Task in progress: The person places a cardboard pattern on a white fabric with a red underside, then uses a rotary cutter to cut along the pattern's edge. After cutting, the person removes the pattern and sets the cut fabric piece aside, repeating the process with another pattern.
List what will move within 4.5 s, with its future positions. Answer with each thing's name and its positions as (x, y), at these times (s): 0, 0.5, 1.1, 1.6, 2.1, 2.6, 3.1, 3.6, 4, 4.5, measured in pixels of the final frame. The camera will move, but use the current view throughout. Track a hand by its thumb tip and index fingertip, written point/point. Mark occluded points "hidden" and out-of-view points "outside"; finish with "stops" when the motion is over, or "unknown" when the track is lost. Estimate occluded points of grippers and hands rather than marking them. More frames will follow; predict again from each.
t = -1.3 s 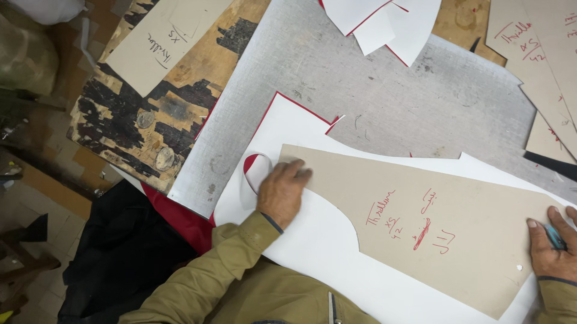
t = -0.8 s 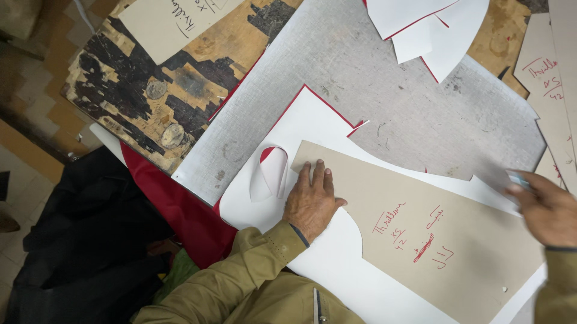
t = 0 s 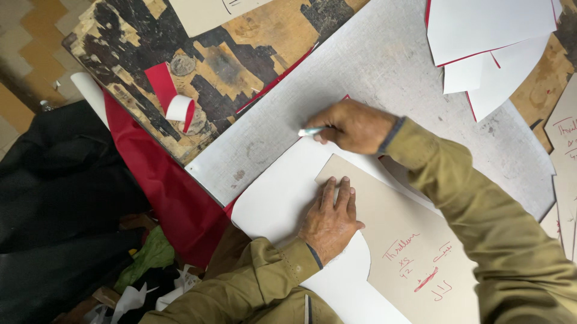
beige cardboard pattern with red writing: (419, 248) (419, 248) (419, 248) (446, 253) (437, 268) stops
white fabric with red underside: (356, 279) (356, 279) (356, 279) (354, 267) (347, 274) (348, 266) stops
teal-handled cutter: (316, 131) (344, 152) (384, 108) (404, 251) (352, 230) (334, 201) (346, 230) (359, 260) (369, 284) (357, 307)
left hand: (361, 227)/(350, 191) (362, 228)/(350, 195) (361, 232)/(348, 197) (334, 198)/(339, 187) (365, 196)/(356, 187) (354, 193)/(358, 188) (361, 197)/(357, 192) (366, 198)/(354, 186) (343, 180)/(362, 193) (349, 186)/(362, 195)
right hand: (310, 141)/(296, 130) (332, 177)/(320, 174) (368, 130)/(356, 125) (390, 244)/(403, 212) (357, 245)/(354, 225) (328, 202)/(319, 185) (334, 212)/(326, 195) (366, 257)/(362, 235) (368, 283)/(369, 262) (353, 301)/(363, 281)

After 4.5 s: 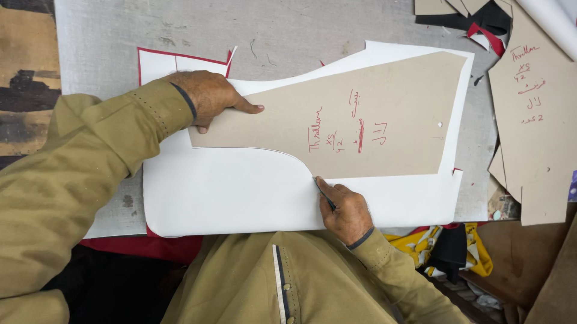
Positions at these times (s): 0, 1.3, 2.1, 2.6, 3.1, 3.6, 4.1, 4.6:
teal-handled cutter: (328, 200) (424, 168) (428, 172) stops
left hand: (230, 118)/(253, 114) (211, 140)/(198, 121) (207, 149)/(191, 133) (209, 147)/(194, 128) stops
right hand: (322, 199)/(317, 177) (406, 173)/(424, 154) (405, 175)/(433, 152) stops

